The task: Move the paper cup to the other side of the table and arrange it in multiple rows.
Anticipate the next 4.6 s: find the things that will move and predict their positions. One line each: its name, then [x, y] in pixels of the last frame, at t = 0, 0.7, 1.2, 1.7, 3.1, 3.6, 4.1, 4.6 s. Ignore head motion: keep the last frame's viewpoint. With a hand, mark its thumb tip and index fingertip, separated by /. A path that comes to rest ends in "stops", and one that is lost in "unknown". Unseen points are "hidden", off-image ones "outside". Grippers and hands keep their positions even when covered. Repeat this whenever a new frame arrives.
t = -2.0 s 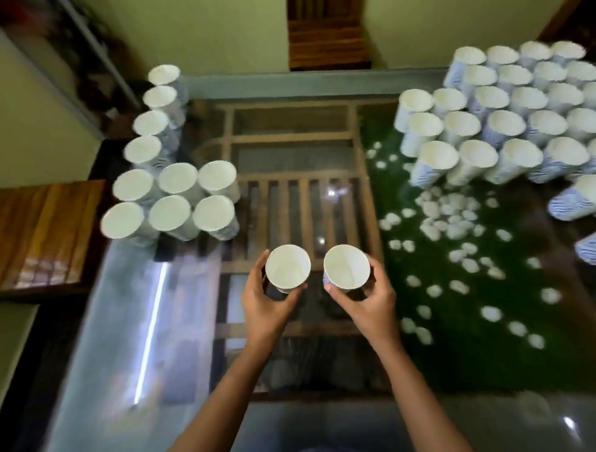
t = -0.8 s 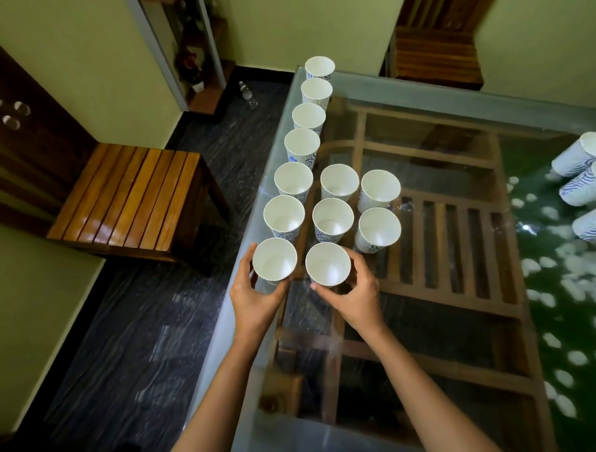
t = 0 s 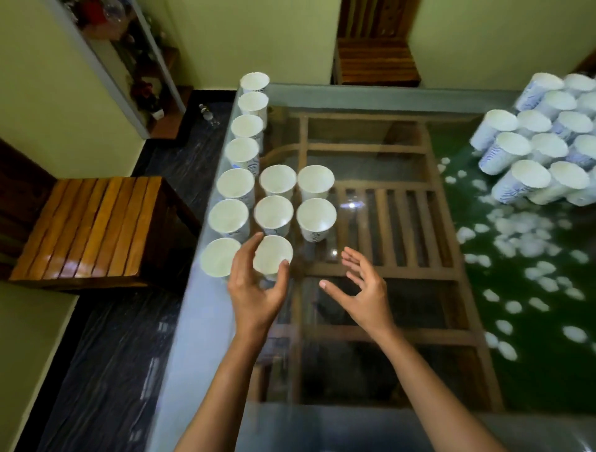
white paper cup with blue pattern: [523, 180] [523, 180] [512, 181] [459, 217] [318, 258] stops
white paper cup with blue pattern: [562, 181] [562, 181] [565, 179] [530, 211] [365, 245] [376, 217] [285, 121] [285, 133]
left hand: [284, 259]/[262, 235] [549, 204]/[509, 181] [538, 191]/[505, 170] [479, 233]/[450, 213] [337, 272]/[304, 255] [326, 255]/[299, 242] [286, 141]/[263, 112] [295, 146]/[282, 123]
right hand: [321, 284]/[342, 250] [556, 222]/[576, 208] [539, 190]/[563, 180] [505, 229]/[517, 211] [353, 270]/[367, 236] [361, 244]/[375, 205] [282, 146]/[296, 110] [295, 155]/[304, 119]

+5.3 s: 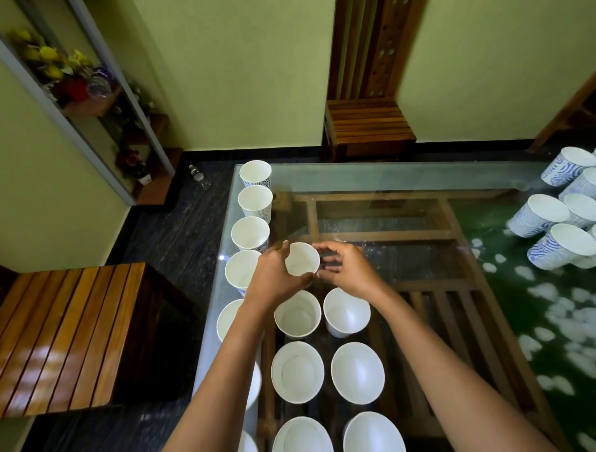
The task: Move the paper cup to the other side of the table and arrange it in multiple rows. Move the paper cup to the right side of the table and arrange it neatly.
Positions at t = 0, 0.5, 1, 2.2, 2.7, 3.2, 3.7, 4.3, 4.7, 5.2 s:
left hand: [314, 272]/[287, 238] [327, 310]/[314, 280] outside outside [52, 369]/[69, 348] [128, 211]/[136, 207] [168, 145]/[172, 144] [256, 96]/[264, 99] [305, 99]/[315, 104] [391, 115]/[400, 121]
right hand: [315, 274]/[313, 245] [345, 317]/[348, 276] outside outside [105, 391]/[132, 366] [162, 223]/[176, 217] [197, 143]/[204, 143] [263, 107]/[271, 109] [309, 110]/[319, 115] [385, 129]/[395, 138]

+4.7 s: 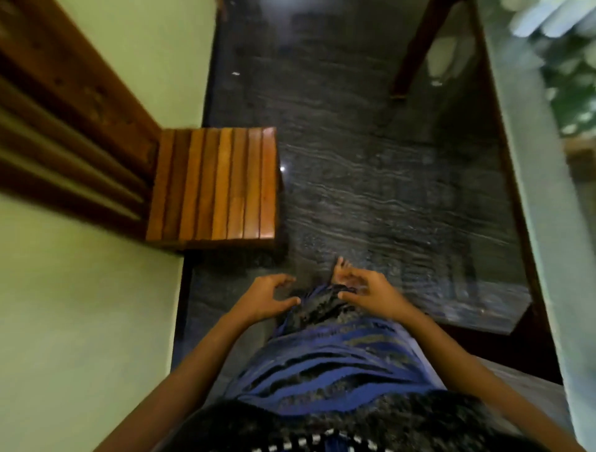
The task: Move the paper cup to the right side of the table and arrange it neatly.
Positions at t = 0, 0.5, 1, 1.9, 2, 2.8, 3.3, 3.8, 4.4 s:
white paper cup with blue pattern: outside outside outside outside outside [580, 52] outside outside outside
white paper cup with blue pattern: outside outside outside outside outside [590, 82] outside outside outside
left hand: [298, 300]/[292, 278] [382, 156]/[377, 146] [432, 54]/[434, 49] outside outside [558, 67]/[578, 48] outside outside outside
right hand: [341, 295]/[338, 275] [412, 173]/[412, 164] [446, 79]/[451, 76] outside/[556, 7] outside/[556, 5] [560, 76]/outside outside outside outside

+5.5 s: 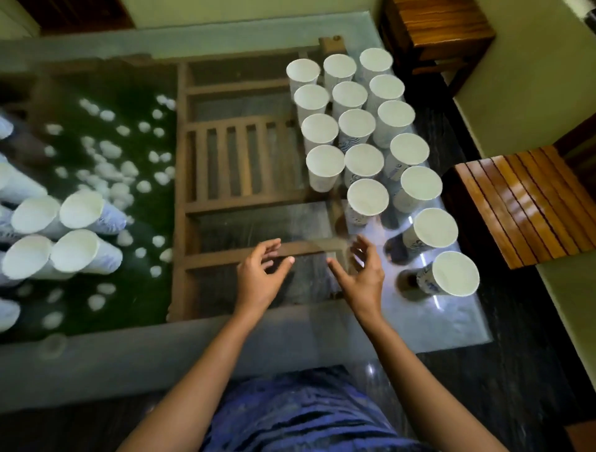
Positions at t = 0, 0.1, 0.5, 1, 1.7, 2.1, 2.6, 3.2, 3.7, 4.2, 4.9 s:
white paper cup with blue pattern: [33, 258] [33, 258] [33, 258] [35, 258] [102, 263] [248, 258] [344, 250] [336, 253] [380, 292] [405, 295] [405, 295]
white paper cup with blue pattern: [84, 253] [84, 253] [84, 253] [85, 250] [161, 258] [298, 267] [388, 261] [385, 245] stops
left hand: [286, 261]/[275, 244] [258, 274]/[248, 258] [113, 314]/[96, 304] [62, 276]/[26, 265] [122, 281]/[95, 261] [256, 283]/[237, 251] [352, 271]/[330, 242] [344, 275]/[321, 246] [382, 318]/[367, 279] [387, 320]/[374, 280] [103, 293]/[83, 279]
right hand: [322, 263]/[349, 240] [294, 281]/[314, 255] [155, 306]/[167, 271] [68, 281]/[102, 230] [144, 279]/[174, 243] [279, 284]/[312, 257] [368, 277]/[402, 248] [366, 262]/[396, 234] [398, 307]/[404, 293] [411, 326]/[419, 319] [138, 285]/[152, 254]

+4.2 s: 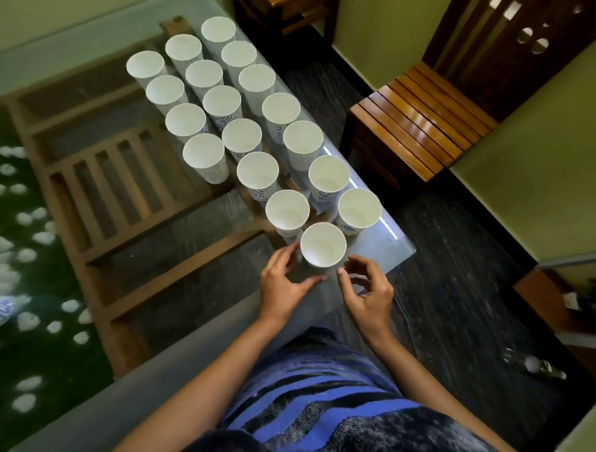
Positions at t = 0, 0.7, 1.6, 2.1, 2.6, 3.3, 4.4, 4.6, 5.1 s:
white paper cup with blue pattern: [258, 173] [258, 173] [258, 173] [258, 173] [258, 173] [258, 173] [258, 173] [258, 173] [267, 164]
white paper cup with blue pattern: outside outside outside [55, 263] [199, 205] [225, 192] [225, 187] stops
white paper cup with blue pattern: outside outside outside [130, 255] [240, 234] [257, 230] [251, 230] stops
left hand: [320, 276]/[296, 245] [8, 395]/outside outside [85, 277]/[49, 265] [211, 227]/[186, 200] [235, 213]/[215, 188] [216, 215]/[201, 188] [224, 200]/[208, 176] [242, 198]/[216, 165]
right hand: [340, 271]/[345, 261] [44, 367]/[46, 327] outside [109, 281]/[134, 235] [223, 251]/[254, 217] [244, 247]/[271, 216] [237, 250]/[270, 230] [248, 214]/[259, 198] [245, 182]/[253, 142]

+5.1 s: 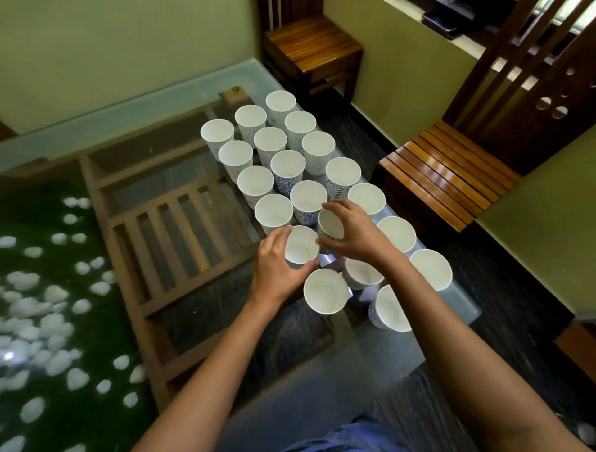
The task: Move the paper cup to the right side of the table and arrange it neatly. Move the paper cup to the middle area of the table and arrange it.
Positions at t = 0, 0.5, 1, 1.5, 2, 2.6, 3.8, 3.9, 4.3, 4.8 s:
white paper cup with blue pattern: outside outside outside outside outside outside outside outside outside [149, 404]
white paper cup with blue pattern: outside outside outside outside outside outside outside outside outside [226, 381]
left hand: [316, 258]/[290, 225] [314, 263]/[286, 229] [337, 306]/[317, 277] [339, 315]/[321, 278] [337, 315]/[321, 280] [207, 371]/[190, 347] outside outside outside [156, 435]/[124, 386]
right hand: [316, 241]/[322, 204] [322, 246]/[325, 209] [355, 286]/[357, 249] [361, 293]/[367, 250] [384, 332]/[384, 284] [231, 364]/[225, 329] outside outside outside [213, 421]/[202, 358]

